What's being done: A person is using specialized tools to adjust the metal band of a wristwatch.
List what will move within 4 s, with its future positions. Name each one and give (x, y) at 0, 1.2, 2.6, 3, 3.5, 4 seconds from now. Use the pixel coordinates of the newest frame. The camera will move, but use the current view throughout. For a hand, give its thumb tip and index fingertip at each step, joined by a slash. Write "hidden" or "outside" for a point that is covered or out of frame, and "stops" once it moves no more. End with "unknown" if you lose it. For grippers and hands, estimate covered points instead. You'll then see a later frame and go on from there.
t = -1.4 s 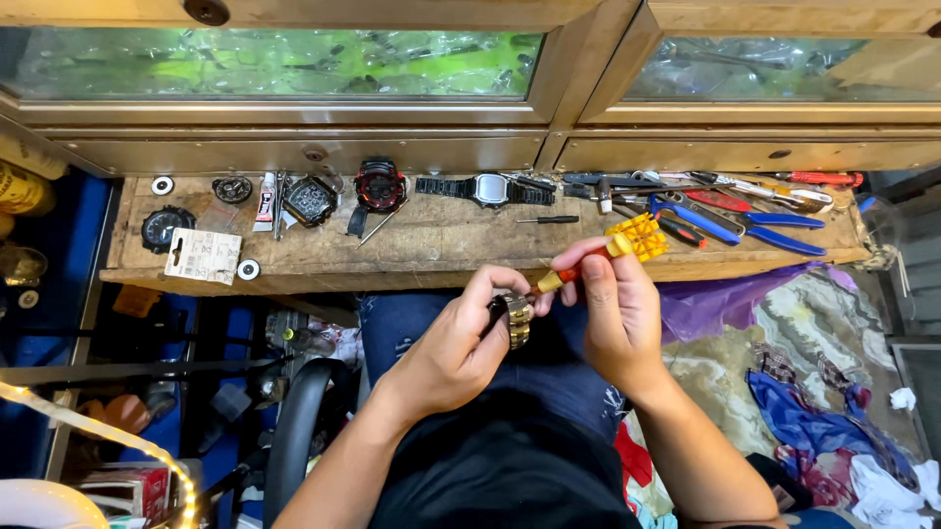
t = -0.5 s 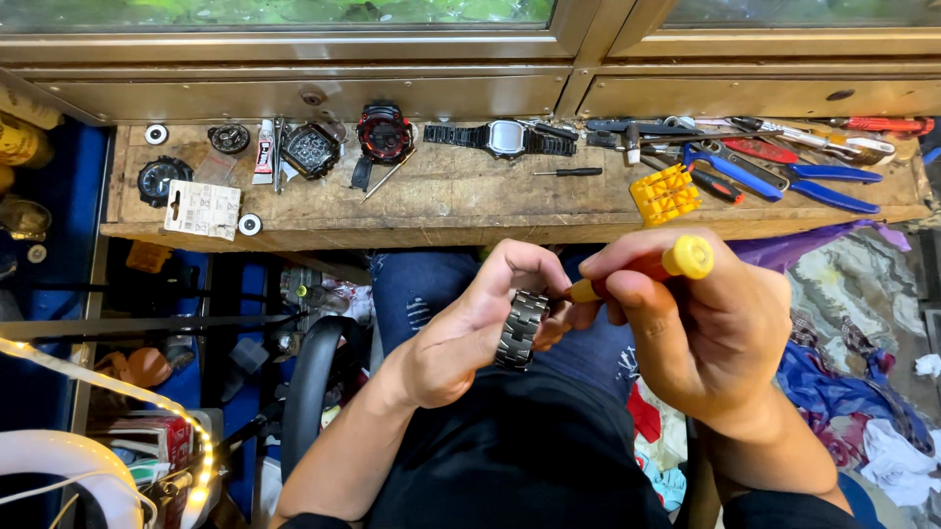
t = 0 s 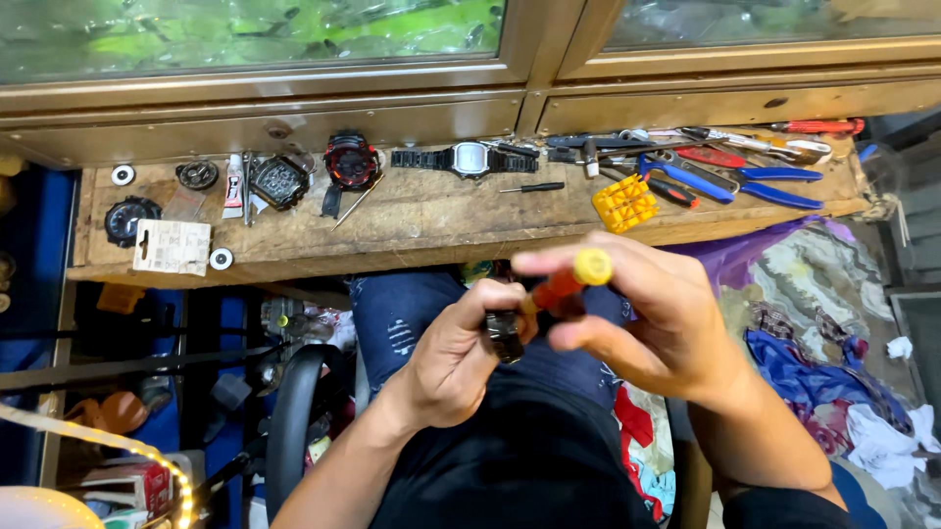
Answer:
silver metal-band wristwatch: (503, 326) (460, 303) (467, 300) (466, 301) (508, 287) (491, 223)
red and yellow screwdriver: (566, 285) (490, 232) (501, 227) (496, 230) (566, 237) (546, 174)
small hammer with white tip: (609, 154) (613, 138) (559, 180) (795, 48) (539, 166) (532, 88)
left hand: (511, 324)/(524, 321) (463, 290)/(471, 293) (462, 292)/(479, 297) (457, 296)/(479, 294) (495, 290)/(519, 276) (481, 225)/(489, 210)
right hand: (570, 314)/(540, 256) (698, 173)/(678, 144) (672, 216)/(646, 193) (766, 174)/(757, 134) (575, 222)/(556, 223) (563, 151)/(532, 173)

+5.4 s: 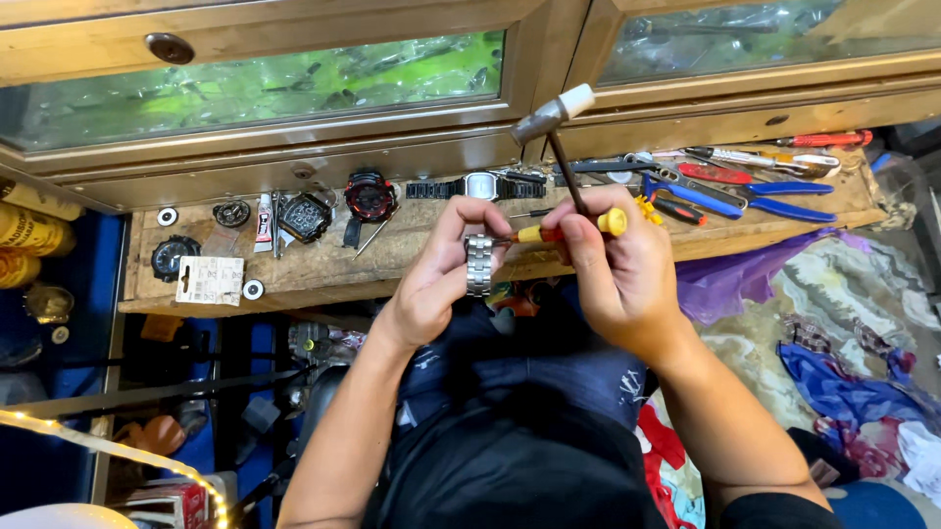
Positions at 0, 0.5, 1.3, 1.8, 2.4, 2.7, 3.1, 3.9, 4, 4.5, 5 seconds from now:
silver metal-band wristwatch: (478, 264) (500, 267) (486, 250) (470, 237) (422, 227) (399, 250) stops
red and yellow screwdriver: (565, 229) (570, 211) (602, 183) (656, 170) (635, 164) (643, 165) (632, 168) stops
small hammer with white tip: (562, 154) (556, 122) (603, 111) (594, 169) (587, 178) stops
left hand: (492, 257)/(504, 226) (502, 255)/(511, 239) (476, 244)/(481, 211) (461, 241)/(453, 203) (408, 187)/(448, 186) (379, 217)/(414, 210) (371, 230)/(391, 220) (373, 233)/(385, 224) (372, 233)/(385, 224) (369, 233)/(385, 226) (376, 234)/(379, 232)
right hand: (572, 213)/(551, 216) (574, 190)/(550, 210) (612, 164)/(589, 172) (650, 176)/(640, 161) (643, 175)/(635, 165) (642, 174)/(636, 161) (648, 170)/(633, 164) (630, 194)/(630, 194) (620, 188)/(623, 191) (626, 190)/(628, 184) (648, 175)/(642, 170)

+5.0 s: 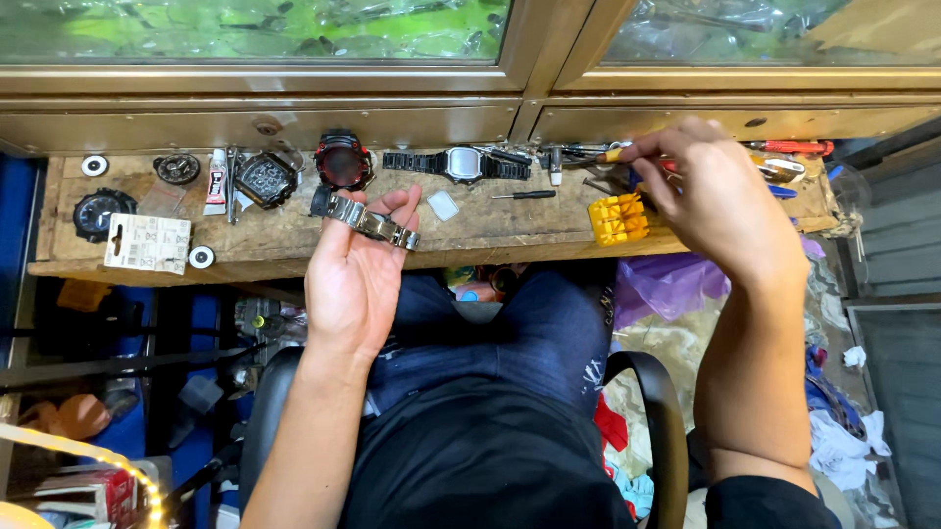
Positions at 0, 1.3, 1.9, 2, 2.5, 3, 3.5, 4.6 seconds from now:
silver metal-band wristwatch: (372, 223) (427, 228) (436, 232) (437, 230) (435, 230) (441, 231) (435, 207) (431, 160)
thin metal pin tool: hidden (465, 257) (475, 260) (474, 260) (469, 263) (482, 268) (503, 246) (486, 188)
left hand: (351, 204)/(355, 202) (409, 211)/(406, 204) (419, 214)/(417, 207) (417, 215)/(416, 208) (401, 214)/(414, 204) (406, 213)/(418, 203) (417, 187)/(404, 185) (440, 159)/(414, 136)
right hand: (640, 165)/(633, 160) (470, 268)/(487, 270) (477, 264)/(480, 256) (475, 265)/(479, 258) (463, 270)/(475, 262) (470, 266)/(481, 259) (485, 238)/(495, 236) (481, 200)/(474, 177)

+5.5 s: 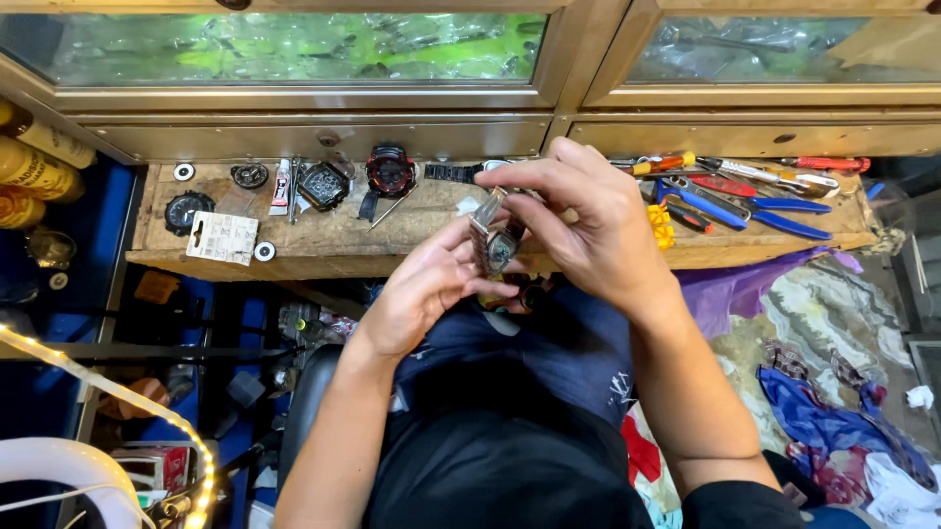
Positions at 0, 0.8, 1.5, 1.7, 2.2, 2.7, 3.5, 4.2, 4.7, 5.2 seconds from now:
silver metal-band wristwatch: (494, 235) (490, 218) (439, 211) (438, 221) (482, 211) (457, 217) (466, 212) (476, 205) (472, 204) (466, 207)
thin metal pin tool: hidden hidden hidden hidden (509, 212) (515, 182) (520, 200) (508, 189) (499, 192) (496, 192)
left hand: (476, 265)/(502, 209) (474, 243)/(467, 204) (441, 245)/(429, 194) (430, 245)/(430, 194) (485, 237)/(472, 188) (464, 220)/(458, 190) (462, 219)/(477, 190) (452, 234)/(473, 183) (461, 225)/(472, 181) (459, 207)/(471, 184)
right hand: (503, 194)/(484, 176) (489, 187)/(461, 184) (455, 210)/(446, 182) (465, 222)/(459, 199) (499, 221)/(496, 198) (542, 199)/(514, 170) (529, 202)/(510, 190) (514, 189)/(519, 163) (503, 188)/(493, 183) (497, 192)/(489, 191)

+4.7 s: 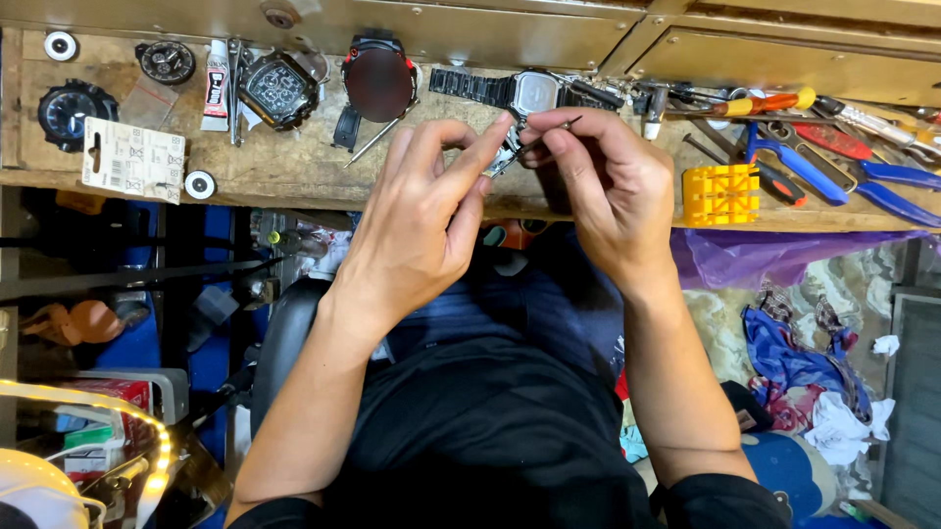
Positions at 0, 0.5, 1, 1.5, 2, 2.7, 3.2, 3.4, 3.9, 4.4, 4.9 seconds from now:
silver metal-band wristwatch: (503, 151) (497, 161) (502, 158) (503, 157) (505, 156) (470, 164) (465, 162) (464, 166) stops
left hand: (482, 178)/(509, 116) (486, 159)/(508, 125) (501, 143)/(510, 129) (502, 137)/(509, 127) (498, 137)/(506, 127) (532, 139)/(543, 126) (521, 137)/(525, 131) (523, 139)/(527, 128) (525, 144)/(528, 134) (522, 143)/(528, 135) (523, 137)/(531, 127)
right hand: (555, 133)/(539, 121) (544, 139)/(531, 134) (539, 140)/(532, 129) (539, 141)/(531, 129) (537, 142)/(528, 127) (527, 155)/(531, 139) (502, 181)/(517, 168) (506, 178)/(521, 165) (512, 169)/(523, 176) (524, 180)/(540, 185) (547, 159)/(559, 154)

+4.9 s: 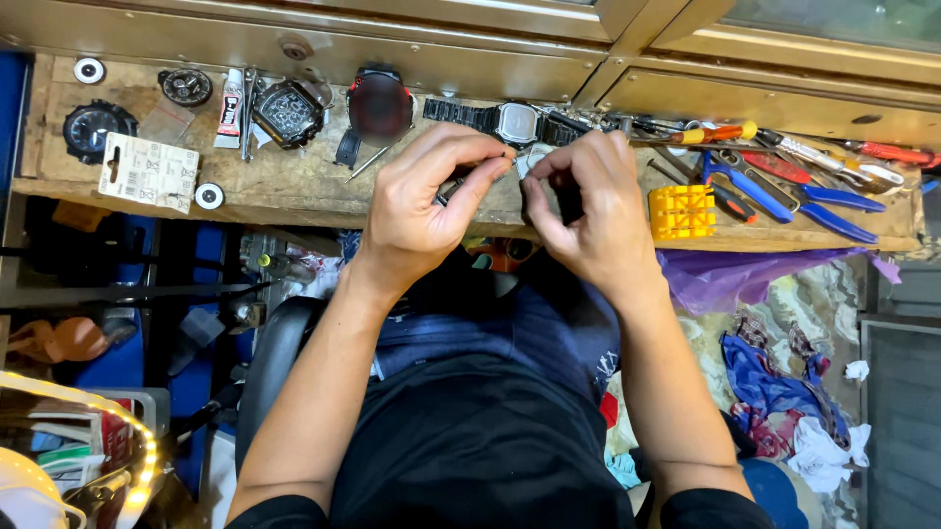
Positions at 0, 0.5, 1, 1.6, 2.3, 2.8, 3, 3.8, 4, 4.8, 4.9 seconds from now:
silver metal-band wristwatch: (453, 187) (485, 181) (471, 184) (493, 175) (507, 175) (505, 164) (509, 161) (534, 141) (539, 133) (531, 111) (532, 110)
thin metal pin tool: (522, 153) (543, 158) (607, 123) hidden hidden hidden hidden hidden hidden hidden hidden
left hand: (503, 156)/(509, 148) (524, 173)/(529, 138) (481, 183)/(478, 152) (488, 192)/(485, 157) (501, 188)/(519, 155) (478, 165)/(478, 157) (482, 158)/(481, 153) (507, 137)/(511, 133) (515, 134)/(523, 126) (503, 92)/(507, 85) (501, 94)/(507, 84)
right hand: (525, 179)/(535, 175) (539, 164)/(540, 151) (581, 143)/(621, 97) (587, 139)/(575, 119) (526, 164)/(519, 147) (537, 154)/(533, 141) (542, 163)/(536, 152) (546, 163)/(560, 150) (557, 140)/(576, 139) (561, 111)/(568, 103) (561, 112)/(570, 104)

